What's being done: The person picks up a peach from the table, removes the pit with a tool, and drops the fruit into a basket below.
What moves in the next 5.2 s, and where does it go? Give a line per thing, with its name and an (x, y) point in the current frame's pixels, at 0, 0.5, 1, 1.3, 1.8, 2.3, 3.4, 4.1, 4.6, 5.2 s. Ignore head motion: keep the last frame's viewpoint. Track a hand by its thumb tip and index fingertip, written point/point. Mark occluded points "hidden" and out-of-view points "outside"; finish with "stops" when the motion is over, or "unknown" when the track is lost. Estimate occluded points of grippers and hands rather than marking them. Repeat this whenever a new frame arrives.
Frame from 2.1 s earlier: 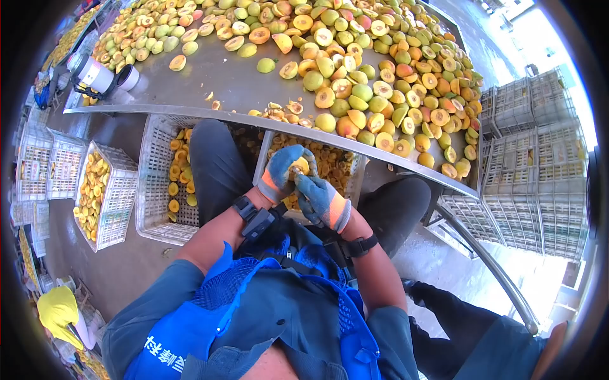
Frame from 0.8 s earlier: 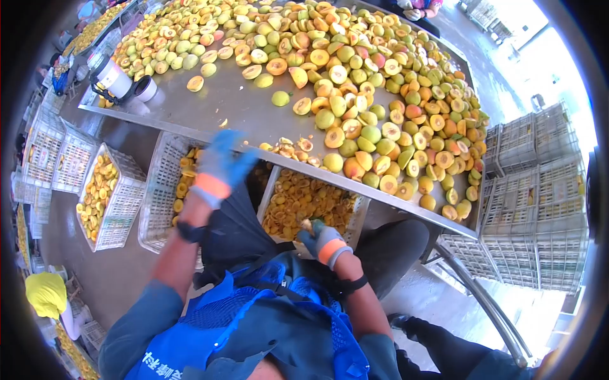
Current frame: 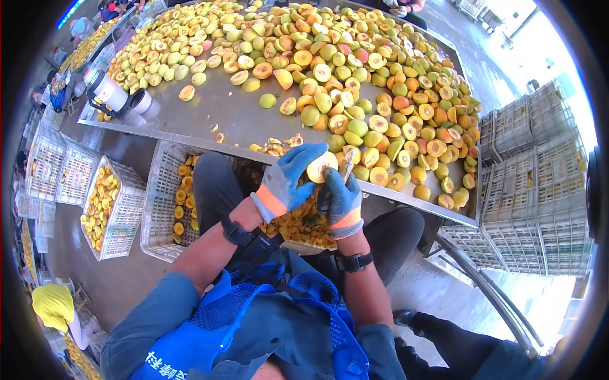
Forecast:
metal pitting tool: (347, 165) (346, 176) (308, 189) (300, 189) (293, 195) (294, 195) (289, 208) (286, 210) (290, 215) (298, 210)
yellow-orange peach half: (322, 167) (323, 181) (284, 175) (289, 180) (282, 190) (289, 189) (293, 197) (293, 200) (292, 197) (172, 174)
left hand: (313, 180)/(322, 147) (317, 193)/(324, 163) (277, 165)/(290, 160) (278, 167)/(298, 162) (275, 170)/(287, 172) (290, 178)/(299, 180) (288, 176)/(299, 189) (290, 178)/(299, 195) (288, 172)/(298, 187) (172, 165)/(164, 158)
right hand: (330, 170)/(328, 171) (331, 182)/(325, 180) (307, 198)/(302, 199) (298, 200)/(298, 205) (291, 204)/(296, 203) (290, 204)/(294, 201) (295, 208)/(288, 230) (289, 211)/(286, 229) (296, 211)/(289, 229) (295, 213)/(303, 220)

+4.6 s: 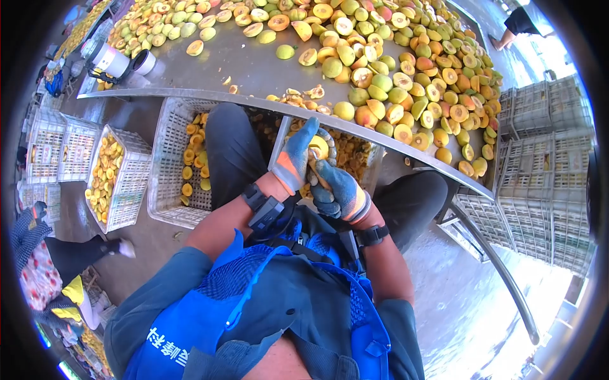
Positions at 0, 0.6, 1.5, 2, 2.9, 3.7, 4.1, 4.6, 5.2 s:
metal pitting tool: (315, 167) (320, 164) (345, 171) (341, 141) (322, 137) (325, 165) (336, 179) (310, 178) (319, 181)
yellow-orange peach half: (318, 148) (182, 127) hidden hidden hidden hidden hidden hidden hidden
yellow-green peach half: (332, 67) (332, 67) (326, 74) (304, 113) (312, 129) (327, 142) (349, 163) (319, 161) hidden
left hand: (314, 121)/(324, 138) (181, 117)/(173, 111) (329, 76)/(325, 64) (303, 103)/(313, 97) (320, 133)/(318, 117) (309, 116)/(329, 133) (339, 132)/(349, 157) (314, 133)/(320, 147) (209, 110)/(201, 104)
right hand: (322, 163)/(313, 183) (317, 167)/(325, 175) (344, 177)/(343, 175) (341, 151)/(336, 152) (319, 150)/(321, 150) (328, 156)/(318, 182) (346, 168)/(331, 191) (322, 165)/(309, 192) (318, 182)/(326, 186)

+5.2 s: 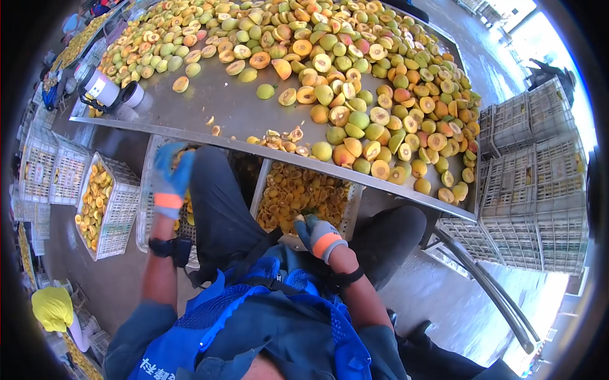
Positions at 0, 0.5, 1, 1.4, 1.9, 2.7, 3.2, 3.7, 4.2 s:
metal pitting tool: (299, 220) (323, 209) (319, 175) (307, 183) (302, 189) (297, 197) (298, 210) (310, 225) (295, 203)
yellow peach half: (323, 150) (325, 143) (301, 162) (298, 176) (296, 181) (298, 182) (299, 194) (310, 206) (194, 159)
left hand: (192, 156)/(185, 149) (334, 151)/(329, 137) (293, 152)/(306, 148) (297, 175)/(302, 163) (289, 165)/(305, 170) (285, 157)/(306, 172) (295, 170)/(303, 181) (311, 182)/(317, 207) (183, 145)/(192, 140)
right hand: (298, 222)/(306, 224) (323, 216)/(322, 217) (319, 188)/(318, 188) (306, 193)/(301, 200) (302, 198)/(301, 195) (304, 199)/(297, 219) (299, 206)/(294, 225) (318, 214)/(311, 240) (298, 220)/(303, 214)

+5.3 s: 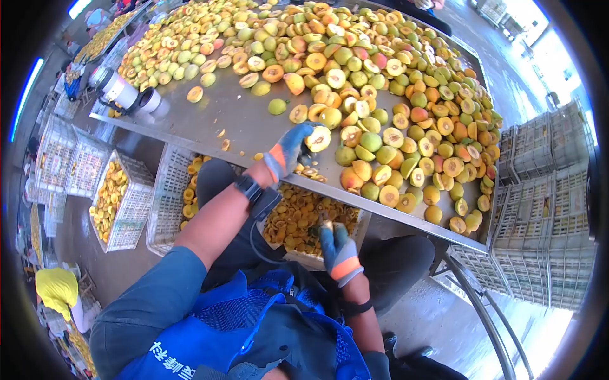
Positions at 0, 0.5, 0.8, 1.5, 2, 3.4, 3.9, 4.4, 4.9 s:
metal pitting tool: (325, 222) (310, 201) (305, 205) (296, 214) (294, 243) (316, 226) (304, 197) (299, 211) (296, 208)
orange peach half: (318, 139) (298, 187) (297, 198) (298, 206) (298, 219) hidden hidden hidden hidden
yellow-green peach half: (330, 117) (330, 117) (330, 117) (330, 117) (330, 117) (321, 117) (286, 181) (278, 201) (280, 200)
left hand: (314, 131)/(325, 137) (283, 177)/(302, 170) (281, 192)/(297, 180) (282, 186)/(301, 196) (289, 193)/(307, 212) (318, 125)/(324, 107) (264, 174)/(290, 160) (263, 204)/(281, 181) (276, 211)/(286, 188)
right hand: (326, 228)/(327, 232) (308, 216)/(309, 214) (301, 217)/(301, 216) (294, 225)/(288, 229) (298, 235)/(290, 255) (316, 234)/(317, 236) (300, 213)/(302, 206) (294, 220)/(291, 227) (293, 223)/(289, 231)

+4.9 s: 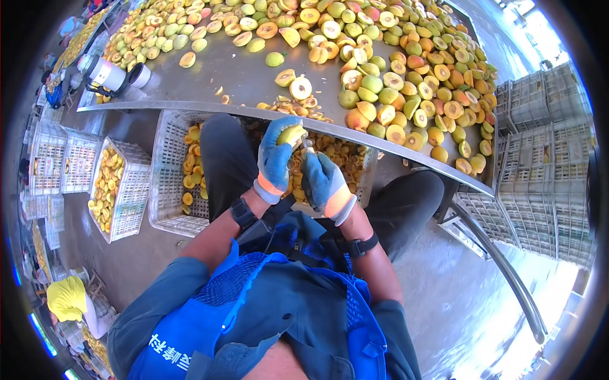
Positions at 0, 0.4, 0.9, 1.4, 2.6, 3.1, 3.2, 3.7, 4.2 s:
metal pitting tool: (307, 144) (303, 145) (297, 150) (296, 161) (305, 173) (305, 171) (313, 169) (322, 130) (313, 144)
yellow-green peach half: (291, 136) (291, 140) (294, 140) (297, 149) (264, 134) hidden hidden hidden hidden
yellow-orange peach half: (301, 88) (301, 88) (301, 88) (301, 88) (301, 88) (301, 88) (306, 85) (310, 120) (307, 141)
left hand: (289, 146)/(297, 123) (279, 128)/(291, 122) (277, 125)/(295, 124) (282, 124)/(301, 137) (249, 111)/(269, 117) (298, 89)/(285, 77) (309, 92)/(302, 77) (303, 110)/(313, 109) (288, 119)/(305, 126)
right hand: (306, 159)/(302, 170) (303, 154)/(294, 162) (297, 161)/(294, 164) (296, 167)/(294, 181) (311, 168)/(302, 189) (305, 180)/(312, 182) (313, 177)/(318, 180) (322, 143)/(323, 144) (309, 155)/(315, 152)

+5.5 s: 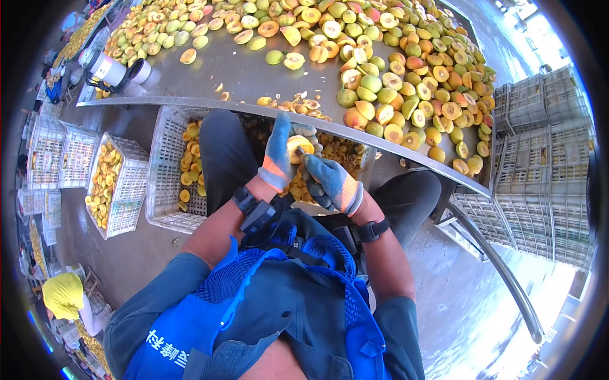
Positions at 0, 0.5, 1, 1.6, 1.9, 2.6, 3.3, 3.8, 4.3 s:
metal pitting tool: (303, 155) (300, 180) (301, 177) (307, 182) (322, 123) (300, 132) (296, 140) (292, 149) (295, 171)
yellow-orange peach half: (300, 149) (297, 157) (193, 129) hidden hidden hidden hidden hidden hidden
pale green peach half: (294, 61) (294, 61) (294, 61) (297, 61) (294, 73) (291, 124) (292, 130) (290, 138) (295, 149)
left hand: (282, 115)/(308, 131) (286, 127)/(301, 144) (183, 116)/(185, 113) (300, 66)/(290, 55) (293, 71)/(296, 66) (281, 116)/(289, 110) (281, 122)/(288, 119) (279, 119)/(293, 129) (291, 127)/(301, 147)
right hand: (309, 158)/(306, 181) (303, 168)/(299, 191) (302, 184)/(312, 190) (306, 181)/(314, 187) (320, 131)/(315, 135) (299, 142)/(301, 140) (296, 151)/(302, 145) (292, 162)/(291, 157) (299, 161)/(295, 183)

